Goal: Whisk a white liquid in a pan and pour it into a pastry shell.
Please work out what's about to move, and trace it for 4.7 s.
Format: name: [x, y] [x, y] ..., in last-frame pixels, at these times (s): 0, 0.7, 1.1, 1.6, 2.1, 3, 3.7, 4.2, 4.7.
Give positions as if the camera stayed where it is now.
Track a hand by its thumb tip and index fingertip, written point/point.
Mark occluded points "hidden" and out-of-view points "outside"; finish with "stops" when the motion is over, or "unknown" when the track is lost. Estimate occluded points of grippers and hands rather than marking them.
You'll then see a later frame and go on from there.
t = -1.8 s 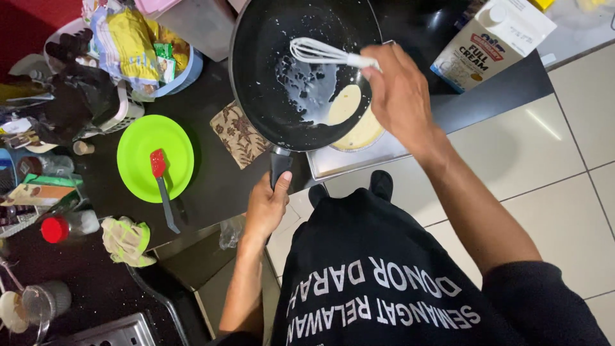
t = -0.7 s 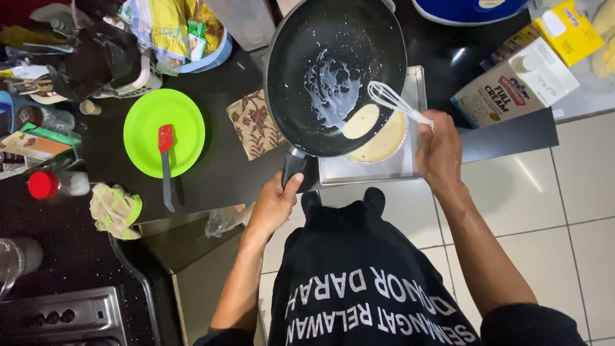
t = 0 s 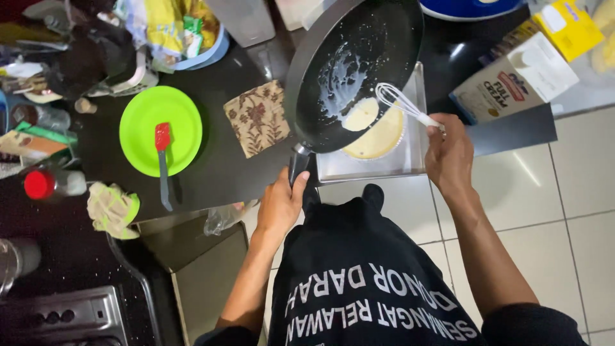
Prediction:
black frying pan: [354, 73] [382, 98] [392, 95] [385, 83] [382, 84] [364, 70] [339, 59] [327, 86] [112, 175]
small white whisk: [408, 106] [423, 116] [405, 122] [418, 122] [404, 114] [419, 111] [424, 113] [378, 114] [219, 110]
left hand: [306, 173]/[295, 177] [309, 176]/[289, 176] [310, 173]/[289, 174] [306, 170]/[285, 176] [305, 170]/[285, 175] [297, 167]/[278, 175] [299, 164]/[288, 175] [304, 196]/[306, 210] [169, 265]/[187, 275]
right hand: [432, 126]/[433, 121] [437, 133]/[436, 121] [423, 140]/[422, 128] [430, 140]/[429, 129] [418, 126]/[417, 117] [438, 137]/[436, 124] [444, 130]/[443, 121] [405, 137]/[396, 134] [255, 125]/[247, 130]

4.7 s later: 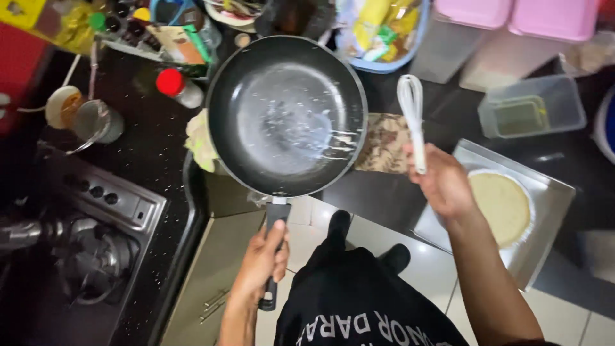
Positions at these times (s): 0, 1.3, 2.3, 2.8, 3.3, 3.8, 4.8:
black frying pan: [285, 117] [281, 84] [570, 137] [579, 133] [581, 147] [598, 172] [574, 198]
small white whisk: [414, 123] hidden [357, 101] stops
red spatula with gray handle: hidden [429, 124] [598, 195] [603, 221] outside outside [614, 255]
left hand: [283, 223]/[288, 239] [261, 189]/[266, 206] [450, 195]/[429, 189] [456, 192]/[437, 182] [453, 194]/[432, 183] [457, 203]/[434, 191] [445, 208]/[425, 189]
right hand: [426, 152]/[411, 150] [432, 164]/[441, 158] [590, 243]/[611, 218] [591, 257]/[611, 238] outside outside [608, 283]/[608, 269]

